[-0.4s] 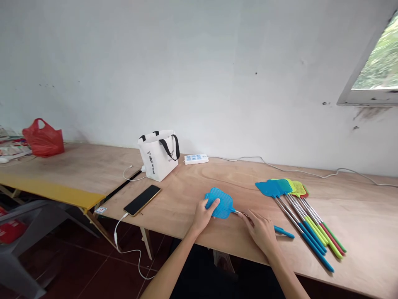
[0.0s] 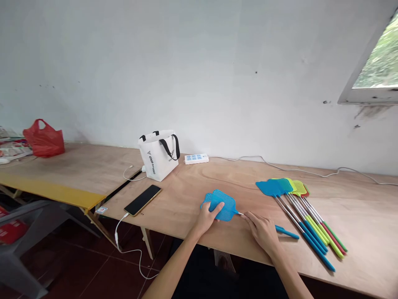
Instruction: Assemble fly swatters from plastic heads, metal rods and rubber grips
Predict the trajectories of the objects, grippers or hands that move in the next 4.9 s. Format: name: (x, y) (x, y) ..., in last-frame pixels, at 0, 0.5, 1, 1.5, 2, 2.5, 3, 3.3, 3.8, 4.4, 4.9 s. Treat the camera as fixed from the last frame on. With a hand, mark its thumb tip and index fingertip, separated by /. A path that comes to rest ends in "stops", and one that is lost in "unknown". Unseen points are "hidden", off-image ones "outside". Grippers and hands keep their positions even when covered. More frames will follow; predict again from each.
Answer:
blue fly swatter with metal rod: (243, 215) (243, 215) (239, 211) (240, 210) (240, 208) (240, 207) (238, 205) stops
left hand: (224, 203)/(217, 213) (226, 208)/(219, 211) (212, 202)/(210, 200) (215, 205)/(213, 196) (217, 208)/(215, 202) (220, 208)/(219, 202) (217, 205)/(215, 199) (209, 202)/(208, 195) (205, 200)/(207, 194) stops
right hand: (245, 217)/(244, 222) (243, 215)/(242, 219) (243, 215)/(243, 217) (244, 216)/(241, 214) (251, 219)/(239, 212) (246, 217)/(240, 210) (245, 217)/(240, 209) (247, 217)/(243, 207) (257, 217)/(259, 204) (262, 216)/(265, 204) (259, 216)/(261, 204)

